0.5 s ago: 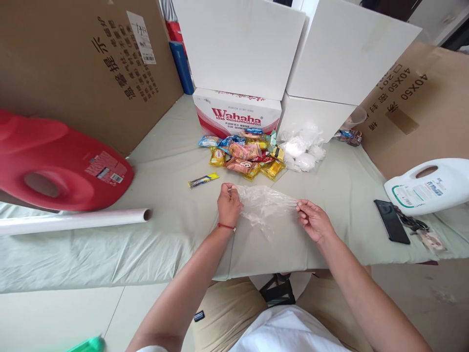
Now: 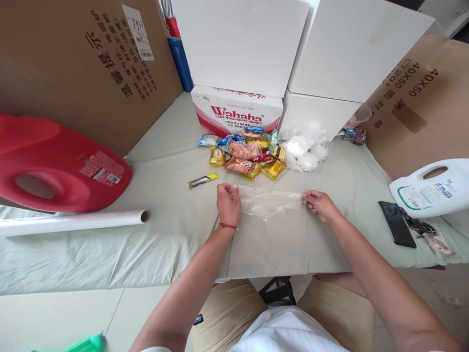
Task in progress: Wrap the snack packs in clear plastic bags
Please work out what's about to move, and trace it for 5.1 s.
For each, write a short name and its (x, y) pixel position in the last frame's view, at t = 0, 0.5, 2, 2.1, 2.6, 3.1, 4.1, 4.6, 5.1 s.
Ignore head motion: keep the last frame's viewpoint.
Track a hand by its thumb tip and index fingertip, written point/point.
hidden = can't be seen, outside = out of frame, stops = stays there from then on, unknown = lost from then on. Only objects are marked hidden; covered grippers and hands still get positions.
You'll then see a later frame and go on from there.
clear plastic film sheet: (269, 203) (274, 210) (275, 216) (276, 217) (264, 215) (270, 213) (288, 213) (284, 217) (285, 216)
left hand: (235, 185)/(232, 188) (270, 213)/(267, 217) (275, 226)/(261, 189) (276, 224)/(267, 194) (261, 250)/(260, 240) (246, 234)/(249, 234) (261, 223)/(256, 223) (262, 221)/(250, 219) (243, 221)/(232, 221)
right hand: (301, 197)/(304, 198) (299, 196)/(303, 197) (273, 187)/(264, 176) (264, 190)/(260, 187) (263, 168)/(260, 167) (293, 232)/(300, 237) (293, 225)/(286, 215) (283, 223)/(280, 210) (277, 232)/(271, 217)

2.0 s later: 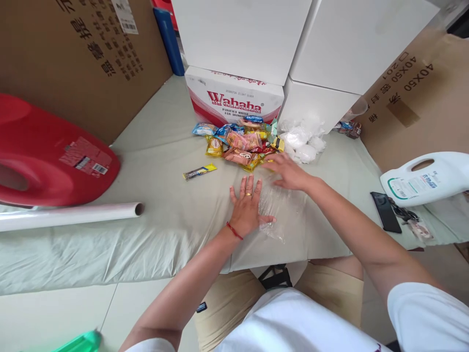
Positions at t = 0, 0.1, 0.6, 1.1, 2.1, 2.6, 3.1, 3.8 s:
clear plastic film sheet: (275, 207) (276, 208) (266, 206) (270, 204) (288, 204) (284, 208) (285, 207) (282, 213)
left hand: (275, 217)/(261, 181) (276, 215)/(267, 186) (263, 240)/(262, 230) (247, 225)/(250, 225) (262, 215)/(256, 214) (263, 212)/(251, 211) (244, 212)/(233, 213) (266, 191)/(262, 179)
right hand: (272, 179)/(264, 168) (264, 182)/(260, 179) (264, 159)/(260, 158) (292, 222)/(298, 227) (294, 215)/(287, 206) (283, 214)/(280, 202) (279, 223)/(272, 209) (304, 195)/(300, 188)

